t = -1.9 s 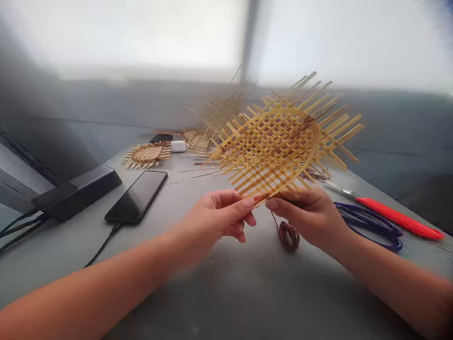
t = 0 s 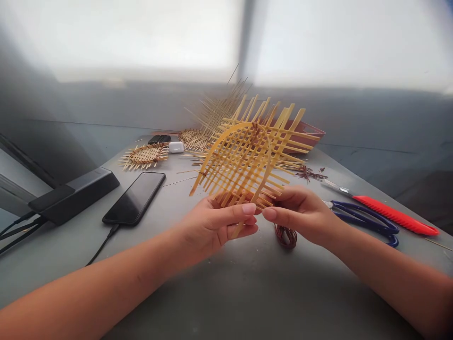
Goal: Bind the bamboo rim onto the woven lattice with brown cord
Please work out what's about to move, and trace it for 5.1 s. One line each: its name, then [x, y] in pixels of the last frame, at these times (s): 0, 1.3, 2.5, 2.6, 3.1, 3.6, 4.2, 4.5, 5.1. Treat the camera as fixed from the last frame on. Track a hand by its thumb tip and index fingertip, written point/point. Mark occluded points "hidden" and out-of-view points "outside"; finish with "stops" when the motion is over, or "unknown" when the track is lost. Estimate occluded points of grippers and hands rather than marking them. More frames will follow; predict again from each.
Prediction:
woven bamboo lattice with U-shaped rim: [245, 159] [252, 149] [249, 164] [249, 164] [240, 164] [234, 158] [220, 148] [228, 142] [229, 140]
bundle of brown cord: [285, 236] [285, 236] [285, 236] [285, 236] [285, 236] [278, 238] [267, 241] [267, 237] [269, 233]
left hand: [258, 207]/[258, 200] [249, 201]/[217, 194] [234, 202]/[236, 208] [232, 202]/[235, 209] [238, 211]/[237, 219] [246, 200]/[242, 208] [248, 198]/[242, 202] [251, 188]/[247, 192] [249, 199]/[246, 204]
right hand: [258, 211]/[258, 220] [256, 189]/[256, 202] [253, 200]/[251, 208] [253, 200]/[251, 209] [251, 207]/[253, 217] [256, 203]/[258, 218] [251, 208]/[239, 209] [261, 209]/[246, 214] [262, 205]/[254, 214]

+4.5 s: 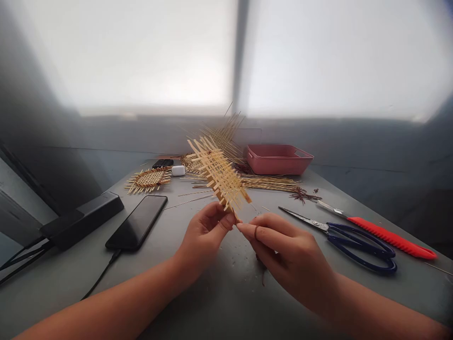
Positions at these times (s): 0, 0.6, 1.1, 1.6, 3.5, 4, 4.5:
woven bamboo lattice with U-shaped rim: [221, 175] [222, 173] [216, 178] [217, 173] [312, 205] [335, 231] [276, 191]
bundle of brown cord: [262, 262] [262, 257] [258, 267] [257, 260] [251, 270] stops
left hand: [240, 214]/[239, 217] [240, 224]/[237, 229] [237, 222]/[235, 224] [239, 218]/[235, 219] [253, 242]/[250, 260] [258, 253]/[249, 265] [244, 233]/[245, 226]
right hand: [250, 233]/[237, 237] [250, 229]/[244, 237] [251, 238]/[236, 236] [259, 237]/[242, 235] unknown

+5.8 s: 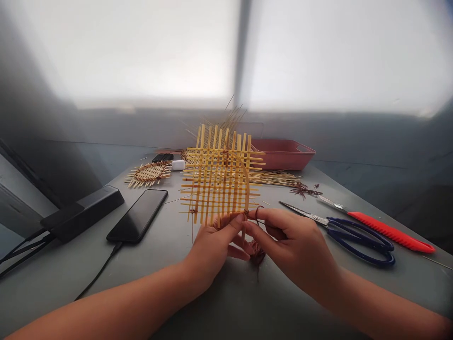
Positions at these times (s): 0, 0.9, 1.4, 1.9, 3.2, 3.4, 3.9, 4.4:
woven bamboo lattice with U-shaped rim: [221, 177] [225, 176] [246, 186] [258, 170] [248, 180] [240, 181] [209, 172] [208, 176]
bundle of brown cord: [256, 252] [254, 251] [254, 251] [249, 247] stops
left hand: [252, 213]/[252, 226] [252, 218]/[251, 231] [254, 228]/[248, 244] [249, 217]/[242, 230] [251, 219]/[252, 230] [241, 207]/[245, 220] [236, 206]/[232, 205] [236, 205]/[232, 207]
right hand: [251, 220]/[248, 227] [255, 216]/[254, 224] [254, 222]/[251, 231] [259, 231]/[256, 231] [250, 218]/[249, 227] [250, 217]/[244, 221] [245, 222]/[246, 230] [241, 242]/[232, 244]

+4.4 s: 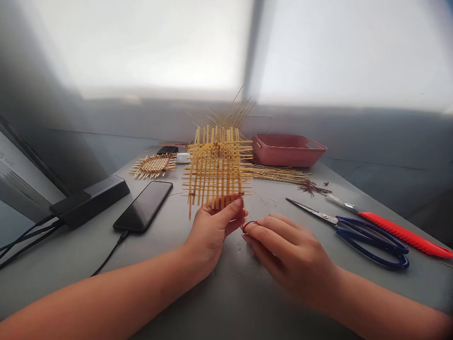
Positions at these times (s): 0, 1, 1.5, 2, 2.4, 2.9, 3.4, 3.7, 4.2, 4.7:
woven bamboo lattice with U-shaped rim: [217, 167] [215, 162] [251, 173] [257, 171] [258, 172] [271, 178] [272, 169] [260, 164] [260, 168] [257, 175]
bundle of brown cord: [257, 244] [257, 248] [265, 266] [266, 251] [262, 244] [262, 244] [264, 238] [271, 243] [272, 241] [277, 244]
left hand: [247, 199]/[241, 201] [239, 194]/[236, 193] [264, 217]/[269, 221] [269, 219]/[272, 222] [265, 216]/[262, 218] [272, 224]/[265, 226] [268, 214]/[263, 216] [262, 208]/[253, 209] [250, 199]/[242, 208] [248, 214]/[247, 212]
right hand: [252, 236]/[243, 238] [260, 204]/[267, 218] [277, 201]/[278, 205] [280, 204]/[278, 209] [269, 209]/[274, 227] [269, 222]/[270, 237] [272, 211]/[273, 222] [268, 207]/[273, 218] [262, 207]/[272, 216] [256, 205]/[262, 213]

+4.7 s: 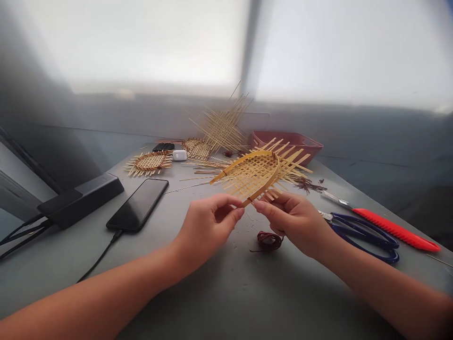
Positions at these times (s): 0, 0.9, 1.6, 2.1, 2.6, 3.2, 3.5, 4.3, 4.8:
woven bamboo lattice with U-shaped rim: [253, 172] [260, 174] [260, 176] [252, 169] [268, 171] [253, 171] [257, 172] [248, 186] [253, 186]
left hand: [244, 212]/[244, 209] [242, 203]/[228, 197] [254, 217]/[251, 200] [252, 212]/[249, 208] [268, 229]/[265, 218] [260, 208]/[256, 210] [258, 209]/[255, 212] [257, 219]/[253, 223] [265, 227]/[255, 231]
right hand: [252, 203]/[258, 210] [252, 205]/[264, 214] [253, 214]/[260, 221] [257, 215]/[263, 223] [257, 210]/[274, 215] [257, 205]/[264, 211] [251, 215]/[256, 219] [259, 222]/[245, 225] [265, 219]/[259, 234]

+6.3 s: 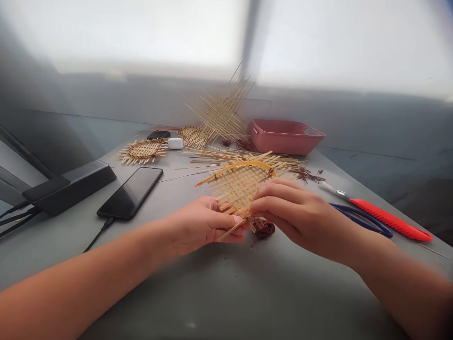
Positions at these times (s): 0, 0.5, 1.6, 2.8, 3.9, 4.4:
woven bamboo lattice with U-shaped rim: [244, 185] [243, 159] [243, 183] [243, 181] [241, 157] [234, 159]
left hand: [256, 226]/[247, 219] [251, 210]/[245, 204] [253, 223]/[250, 222] [253, 212]/[246, 220] [246, 197]/[249, 203] [248, 194]/[243, 198]
right hand: [264, 206]/[251, 215] [358, 147]/[360, 144] [263, 221]/[246, 227] [259, 213]/[246, 221] [253, 196]/[247, 194] [246, 198]/[250, 205]

